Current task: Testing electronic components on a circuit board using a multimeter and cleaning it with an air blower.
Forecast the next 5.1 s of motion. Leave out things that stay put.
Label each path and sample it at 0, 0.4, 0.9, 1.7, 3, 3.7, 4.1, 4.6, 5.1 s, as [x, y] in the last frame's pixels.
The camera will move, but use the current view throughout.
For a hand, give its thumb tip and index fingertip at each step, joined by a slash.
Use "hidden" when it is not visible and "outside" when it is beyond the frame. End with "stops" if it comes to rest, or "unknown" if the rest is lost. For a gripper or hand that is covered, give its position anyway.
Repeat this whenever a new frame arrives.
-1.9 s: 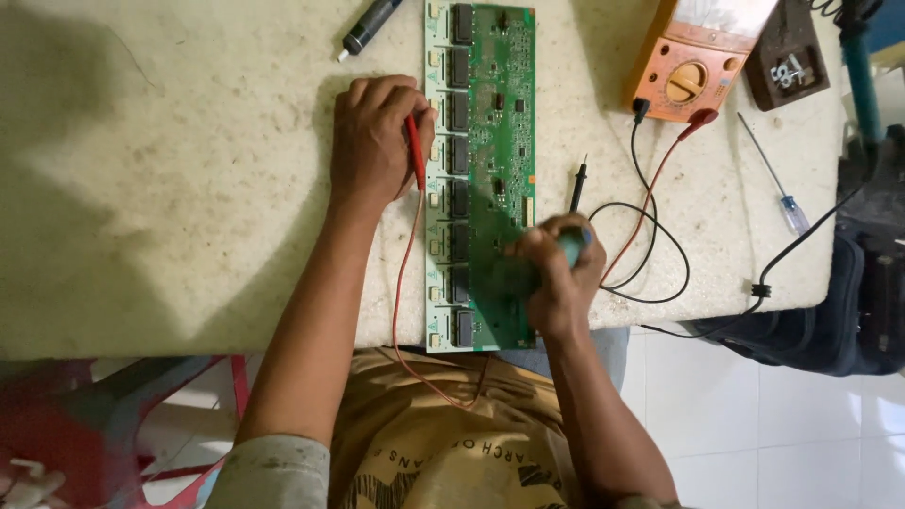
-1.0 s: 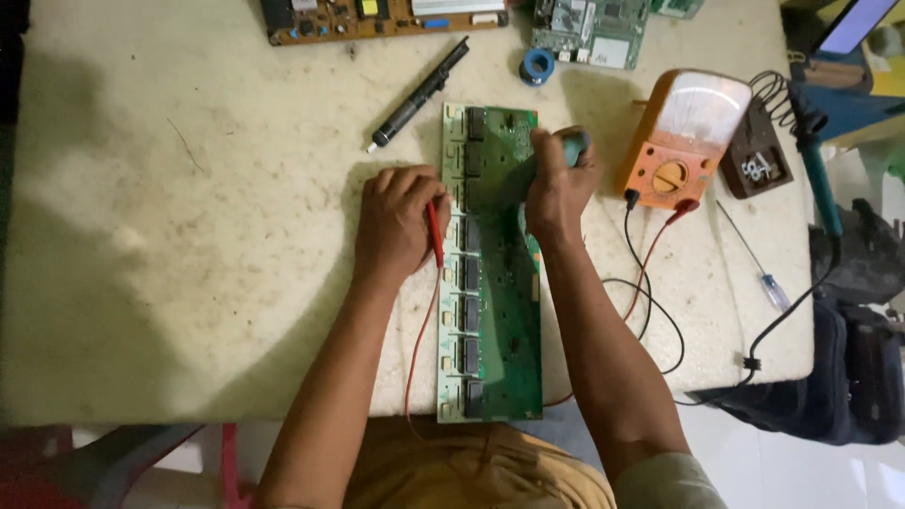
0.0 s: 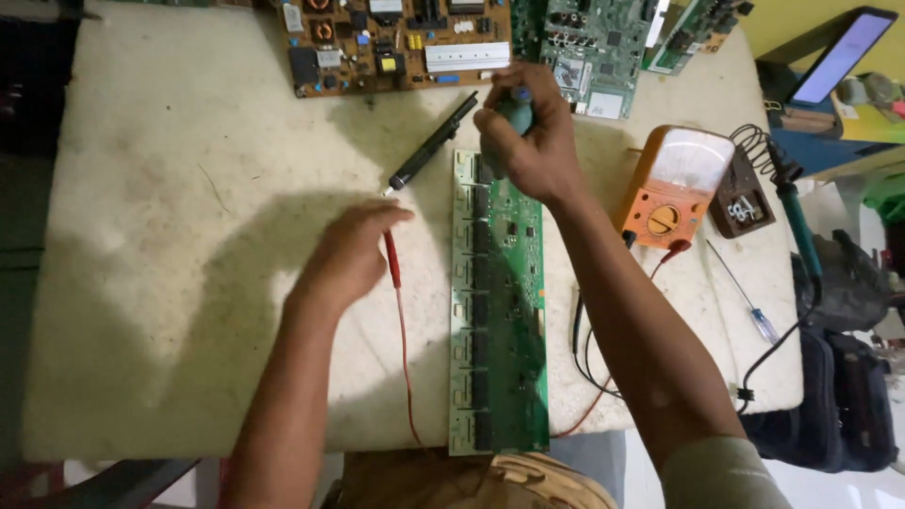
teal rubber air blower: [513, 117] [441, 181] [440, 132] [447, 154] [467, 279] [467, 327] [475, 375] [471, 435] [489, 370]
red multimeter probe: [390, 252] [400, 247] [414, 241] stops
left hand: [359, 247]/[411, 215] [485, 203]/[440, 131] [462, 129]/[413, 98] [490, 158]/[444, 125] [489, 282]/[472, 252] [488, 329]/[473, 297] [499, 382]/[481, 341] [490, 438]/[483, 412] [516, 380]/[498, 341]
right hand: [487, 115]/[495, 109] [444, 164]/[429, 85] [638, 334]/[639, 305] [615, 322]/[623, 309] stops

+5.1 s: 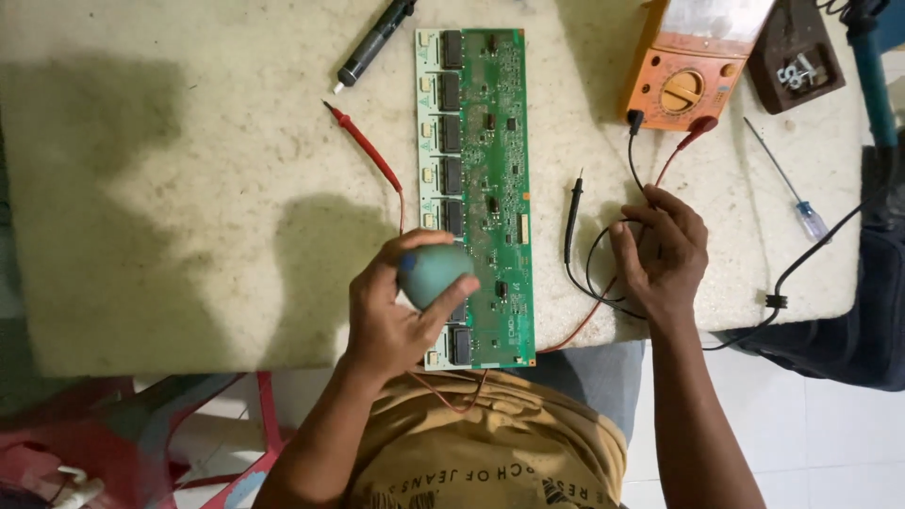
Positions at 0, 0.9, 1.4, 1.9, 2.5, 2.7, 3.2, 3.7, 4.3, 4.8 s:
teal rubber air blower: [433, 276] [447, 91] [455, 14] outside outside [538, 2] [534, 96] [529, 157] [531, 247] [529, 312]
left hand: [466, 286]/[440, 242] [480, 97]/[450, 52] [484, 22]/outside outside outside [571, 20]/outside [559, 112]/[544, 68] [561, 174]/[541, 123] [562, 262]/[549, 214] [553, 326]/[551, 285]

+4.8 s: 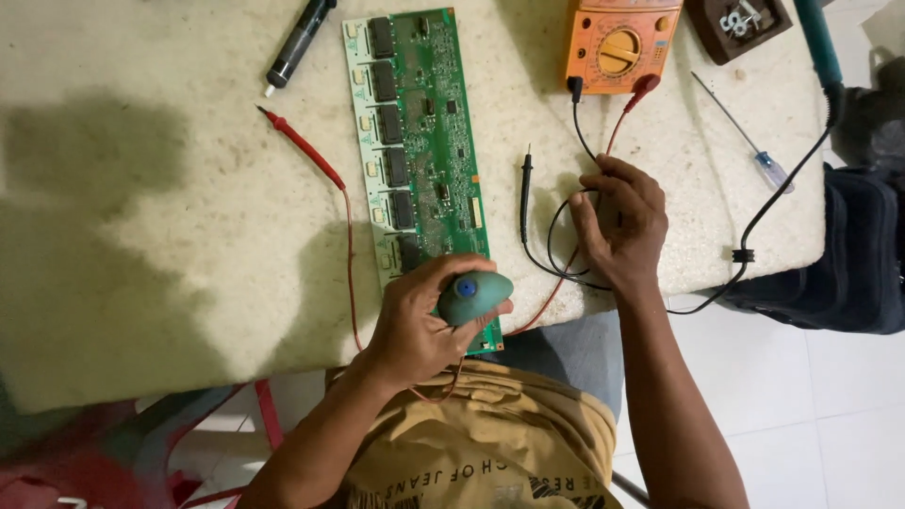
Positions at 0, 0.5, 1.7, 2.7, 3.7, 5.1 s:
teal rubber air blower: [474, 296] [414, 309] outside [114, 8] [217, 83] [222, 80]
red multimeter probe: [305, 147] [305, 147] [305, 147] [305, 147] [305, 147] [394, 156]
black multimeter probe: [525, 197] [525, 197] [525, 197] [525, 197] [528, 190] [498, 172]
left hand: [501, 307]/[492, 266] [443, 317]/[423, 278] [429, 2]/outside outside [244, 107]/[166, 52] [410, 165]/[399, 157]
right hand: [572, 193]/[583, 182] [571, 195]/[583, 185] [571, 195]/[582, 183] [573, 199]/[584, 185] [550, 180]/[532, 170] [482, 175]/[486, 163]

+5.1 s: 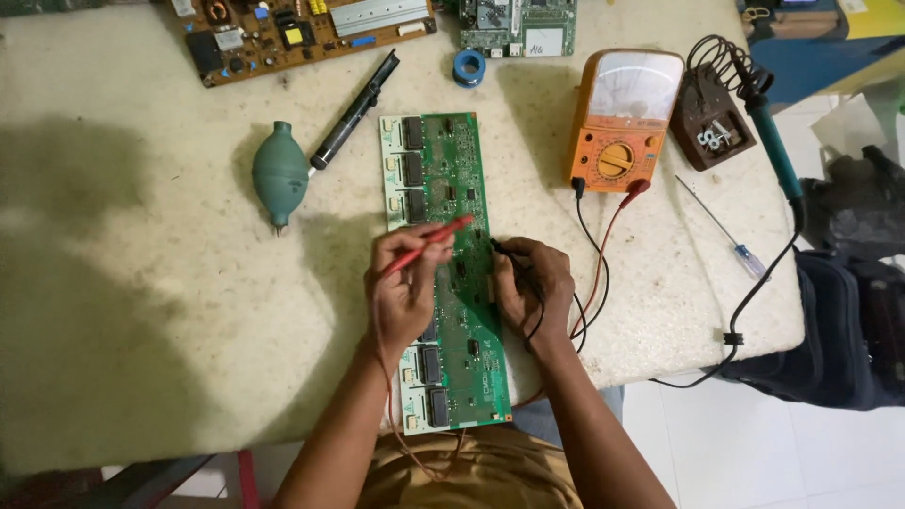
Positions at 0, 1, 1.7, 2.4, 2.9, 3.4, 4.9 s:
red multimeter probe: [426, 245] [430, 259] [434, 260] [441, 265] [444, 270] stops
left hand: [437, 251]/[427, 243] [457, 250]/[441, 247] [463, 251]/[447, 248] [466, 255]/[452, 252] [466, 259]/[455, 257] stops

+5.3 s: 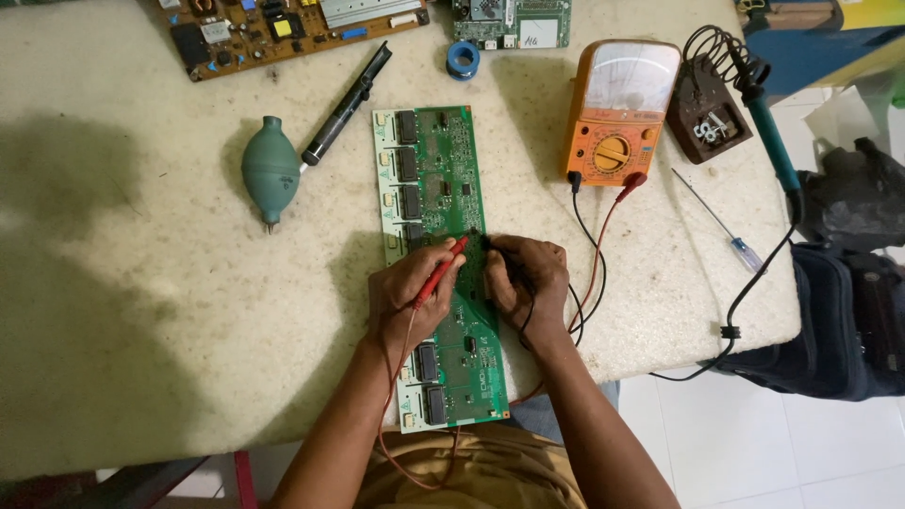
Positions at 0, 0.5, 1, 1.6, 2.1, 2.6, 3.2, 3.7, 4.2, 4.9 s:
red multimeter probe: [441, 270] [441, 272] [441, 272] [441, 271] [441, 272] [441, 271] [442, 270] [440, 272] [440, 273] [432, 226]
black multimeter probe: [508, 259] [508, 260] [509, 260] [509, 260] [509, 260] [508, 260] [508, 260] [508, 261] [508, 262] [508, 218]
left hand: [464, 261]/[452, 258] [466, 263]/[454, 258] [464, 261]/[453, 257] [465, 259]/[452, 258] [466, 261]/[454, 258] [463, 260]/[452, 257] [465, 262]/[452, 259] [464, 262]/[454, 260] [464, 261]/[454, 261] [454, 207]/[449, 198]
right hand: [488, 254]/[490, 242] [489, 254]/[490, 243] [489, 255]/[489, 244] [489, 255]/[491, 245] [490, 255]/[489, 246] [490, 257]/[489, 246] [493, 258]/[492, 247] [489, 257]/[489, 246] [490, 258]/[492, 248] [488, 212]/[488, 200]

